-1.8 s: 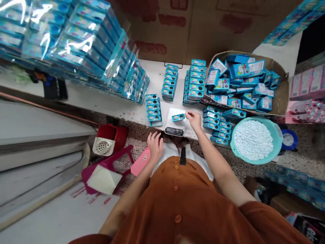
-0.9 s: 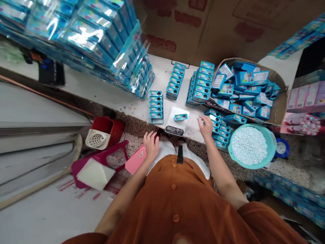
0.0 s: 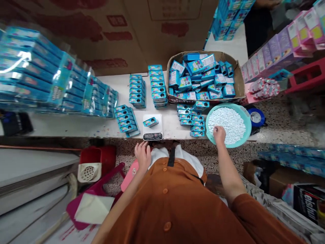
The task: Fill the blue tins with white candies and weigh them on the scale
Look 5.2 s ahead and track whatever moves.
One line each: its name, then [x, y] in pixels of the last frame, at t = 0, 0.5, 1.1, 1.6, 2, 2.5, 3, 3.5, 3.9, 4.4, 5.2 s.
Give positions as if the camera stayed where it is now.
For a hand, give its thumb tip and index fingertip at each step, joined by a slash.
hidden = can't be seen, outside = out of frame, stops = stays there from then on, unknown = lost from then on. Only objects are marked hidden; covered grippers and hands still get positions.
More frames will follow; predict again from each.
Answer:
small blue candy tin: [150, 122] [150, 122] [150, 122] [150, 122] [150, 122] [150, 122] [150, 122] [150, 122] [150, 123] [125, 136] [128, 131]
pinch of white candies: hidden hidden hidden [214, 123] [156, 119] [149, 120] hidden hidden hidden hidden hidden
left hand: [148, 147]/[148, 143] [144, 149]/[144, 145] [135, 148]/[136, 143] [131, 146]/[132, 141] [131, 144]/[133, 140] [126, 144]/[127, 139] [131, 143]/[132, 138] [141, 134]/[134, 128] [149, 128]/[149, 122] [122, 143]/[125, 138] [124, 136]/[125, 128]
right hand: [215, 129]/[213, 128] [217, 130]/[216, 130] [216, 129]/[216, 129] [212, 122]/[212, 122] [155, 120]/[155, 121] [151, 120]/[148, 120] [177, 120]/[177, 120] [195, 128]/[194, 126] [193, 139]/[193, 137] [176, 141]/[177, 139] [166, 147]/[167, 145]

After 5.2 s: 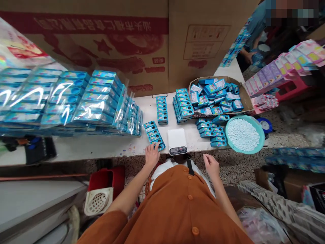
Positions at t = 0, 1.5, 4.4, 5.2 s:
small blue candy tin: [159, 146] hidden [153, 137] [153, 137]
left hand: [159, 151]/[159, 143] [218, 145]/[215, 134] [214, 175]/[210, 174] [206, 138]/[201, 138]
right hand: [205, 157]/[202, 155] [266, 142]/[260, 142] [253, 136]/[253, 129] [266, 146]/[271, 142]

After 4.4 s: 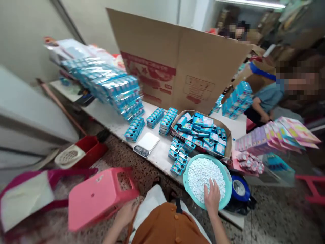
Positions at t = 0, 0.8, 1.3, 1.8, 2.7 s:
left hand: [139, 199]/[138, 198] [160, 157]/[159, 156] unknown
right hand: [205, 186]/[209, 178] [213, 210]/[223, 210] [244, 215]/[251, 214] [254, 223]/[258, 222] [234, 159]/[233, 160]

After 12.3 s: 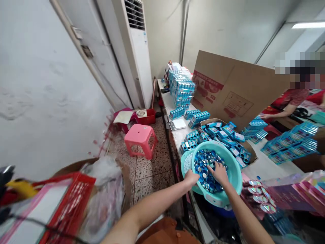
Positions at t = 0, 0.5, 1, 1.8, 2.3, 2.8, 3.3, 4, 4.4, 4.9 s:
teal basin of blue lids: [216, 172] [205, 171] [202, 167] stops
handful of blue round lids: hidden hidden [206, 168] [188, 127] [177, 111] [175, 116] [181, 113] hidden hidden hidden
left hand: [199, 178]/[198, 175] [191, 172]/[191, 171] [177, 148]/[179, 150] [189, 120]/[192, 123] [178, 111]/[179, 112] [187, 112]/[188, 113] [184, 113]/[187, 115] [183, 113]/[187, 114] [184, 113]/[189, 112] [186, 111]/[189, 111]
right hand: [209, 166]/[214, 162] [199, 167]/[203, 167] [205, 166]/[206, 173] [194, 124]/[188, 128] [182, 107]/[177, 111] [178, 116]/[176, 117] [185, 111]/[183, 114] [190, 115]/[190, 116] [189, 113]/[190, 115] [193, 111]/[192, 114]

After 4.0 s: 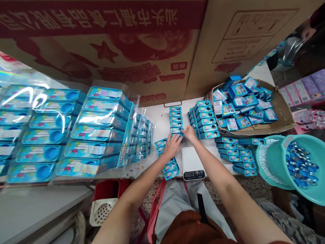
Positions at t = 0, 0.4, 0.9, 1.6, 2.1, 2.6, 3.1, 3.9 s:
left hand: [179, 144]/[183, 136] [180, 143]/[178, 131] [181, 140]/[180, 132] [178, 125]/[180, 124] [182, 130]/[183, 125] [181, 130]/[182, 124] [180, 131]/[181, 128] [217, 156]/[215, 145]
right hand: [181, 130]/[184, 130] [176, 130]/[183, 129] [182, 123]/[186, 127] [187, 130]/[190, 126] [182, 120]/[182, 120] [176, 120]/[181, 118] [179, 120]/[184, 117] [276, 152]/[281, 148]

